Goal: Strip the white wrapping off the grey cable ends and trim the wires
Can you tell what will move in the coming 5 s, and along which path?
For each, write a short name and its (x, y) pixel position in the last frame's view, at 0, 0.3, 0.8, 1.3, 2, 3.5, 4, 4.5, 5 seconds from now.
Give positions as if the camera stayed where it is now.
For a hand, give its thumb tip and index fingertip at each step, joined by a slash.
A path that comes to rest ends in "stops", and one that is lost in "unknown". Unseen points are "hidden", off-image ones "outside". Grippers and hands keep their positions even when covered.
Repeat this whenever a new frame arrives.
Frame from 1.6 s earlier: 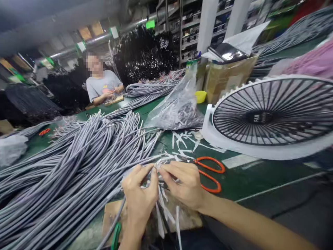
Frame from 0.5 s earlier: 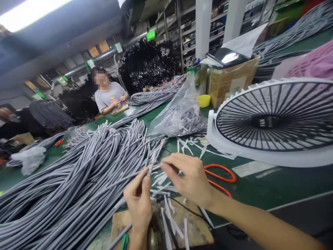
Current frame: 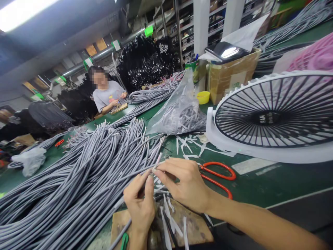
grey cable with white-wrapped end: (127, 225) (123, 232) (126, 230) (128, 227) (127, 226) (125, 224) (124, 226) (126, 227) (123, 231)
left hand: (150, 177)/(155, 170) (140, 168)/(143, 165) (146, 173)/(149, 167) (147, 174)/(149, 168) (150, 175)/(152, 169) (149, 177)/(153, 169) (146, 174)/(150, 170) (150, 176)/(155, 172) (148, 174)/(151, 170)
right hand: (156, 167)/(155, 175) (149, 228)/(153, 226) (156, 169)/(154, 176) (157, 170)/(157, 178) (157, 170)/(155, 178) (156, 177)/(155, 183) (156, 169)/(156, 175) (157, 175)/(156, 184) (157, 170)/(157, 176)

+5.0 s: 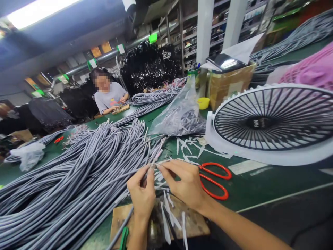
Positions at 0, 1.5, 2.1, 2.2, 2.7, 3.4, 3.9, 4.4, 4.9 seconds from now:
grey cable with white-wrapped end: (129, 217) (132, 211) (133, 210) (133, 210) (133, 211) (133, 214) (132, 212) (132, 214) (135, 214)
left hand: (152, 168)/(154, 166) (155, 170)/(158, 167) (156, 170)/(159, 168) (156, 170)/(159, 169) (157, 173)/(161, 174) (155, 171)/(162, 170) (158, 171)/(162, 167) (160, 172)/(164, 176) (161, 172)/(164, 170)
right hand: (162, 164)/(160, 170) (165, 164)/(163, 173) (166, 164)/(164, 172) (166, 163)/(163, 171) (161, 170)/(163, 171) (164, 166)/(168, 161) (166, 166)/(163, 172) (164, 164)/(165, 169) (162, 164)/(162, 163)

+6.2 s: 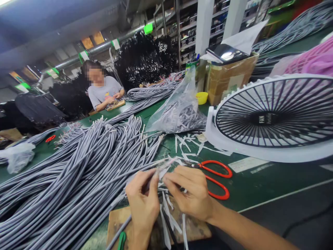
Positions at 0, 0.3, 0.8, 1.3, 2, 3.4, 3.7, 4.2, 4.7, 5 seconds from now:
grey cable with white-wrapped end: (128, 221) (123, 226) (125, 222) (123, 216) (124, 219) (119, 211) (120, 215) (124, 216) (124, 222) (118, 232)
left hand: (151, 170)/(154, 169) (147, 168)/(149, 168) (150, 172)/(152, 171) (151, 173)/(153, 169) (153, 176)/(158, 173) (151, 177)/(155, 174) (148, 176)/(152, 174) (157, 175)/(158, 172) (145, 169)/(146, 174) (143, 172)/(145, 176)
right hand: (164, 190)/(160, 198) (154, 181)/(152, 185) (160, 163)/(159, 167) (162, 165)/(161, 170) (160, 175)/(158, 181) (160, 166)/(160, 176) (157, 177)/(153, 181) (167, 161)/(165, 167) (162, 169)/(163, 180) (158, 166)/(161, 177)

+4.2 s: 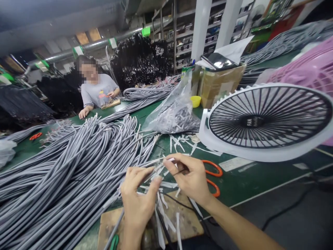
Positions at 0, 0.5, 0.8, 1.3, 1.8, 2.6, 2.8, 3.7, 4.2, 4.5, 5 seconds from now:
grey cable with white-wrapped end: (121, 217) (121, 223) (115, 234) (127, 224) (125, 224) (127, 220) (129, 218) (119, 220) (119, 226) (122, 223) (123, 220)
left hand: (155, 174)/(155, 171) (143, 168)/(144, 173) (142, 170)/(143, 175) (162, 175)/(163, 175) (148, 170)/(149, 164) (150, 171)/(151, 162) (153, 173)/(156, 163) (151, 173)/(153, 167) (147, 168)/(148, 162) (151, 171)/(153, 165) (152, 172)/(154, 165)
right hand: (165, 160)/(164, 166) (160, 168)/(161, 179) (157, 164)/(159, 175) (171, 150)/(182, 164) (160, 166)/(160, 181) (161, 167)/(172, 186) (162, 166)/(172, 184) (160, 169)/(159, 184) (159, 168)/(163, 184) (159, 168)/(163, 185) (159, 173)/(163, 189)

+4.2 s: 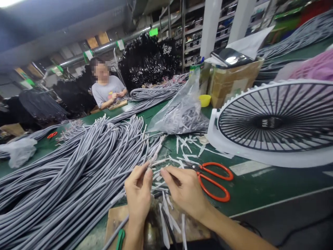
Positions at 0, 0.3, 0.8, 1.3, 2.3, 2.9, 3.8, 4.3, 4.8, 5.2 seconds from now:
grey cable with white-wrapped end: (125, 220) (129, 218) (130, 215) (128, 218) (130, 217) (126, 216) (125, 212) (129, 210) (127, 219) (129, 218)
left hand: (153, 168)/(154, 162) (157, 171)/(158, 165) (157, 172)/(160, 165) (156, 171)/(160, 169) (157, 175)/(161, 170) (152, 173)/(155, 166) (152, 173)/(154, 165) (159, 177)/(162, 171) (152, 168)/(156, 175) (155, 169)/(158, 174)
right hand: (164, 168)/(168, 184) (165, 169)/(168, 185) (164, 173)/(168, 189) (164, 170)/(170, 188) (166, 177)/(173, 197) (161, 174)/(168, 191) (165, 172)/(174, 190) (171, 167)/(177, 187) (168, 170)/(174, 190) (164, 173)/(171, 192)

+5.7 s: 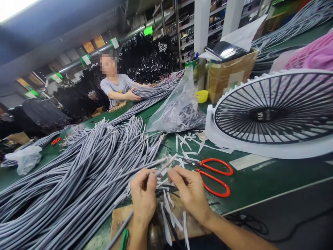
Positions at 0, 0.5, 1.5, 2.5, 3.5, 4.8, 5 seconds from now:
left hand: (153, 171)/(160, 179) (155, 173)/(160, 168) (165, 176)/(165, 170) (161, 173)/(162, 172) (152, 168)/(155, 174) (153, 169)/(155, 167) (149, 167)/(150, 165)
right hand: (170, 168)/(175, 189) (166, 178)/(171, 197) (174, 155)/(176, 166) (168, 169)/(171, 185) (159, 193)/(156, 203) (164, 185)/(167, 198) (168, 172)/(168, 186)

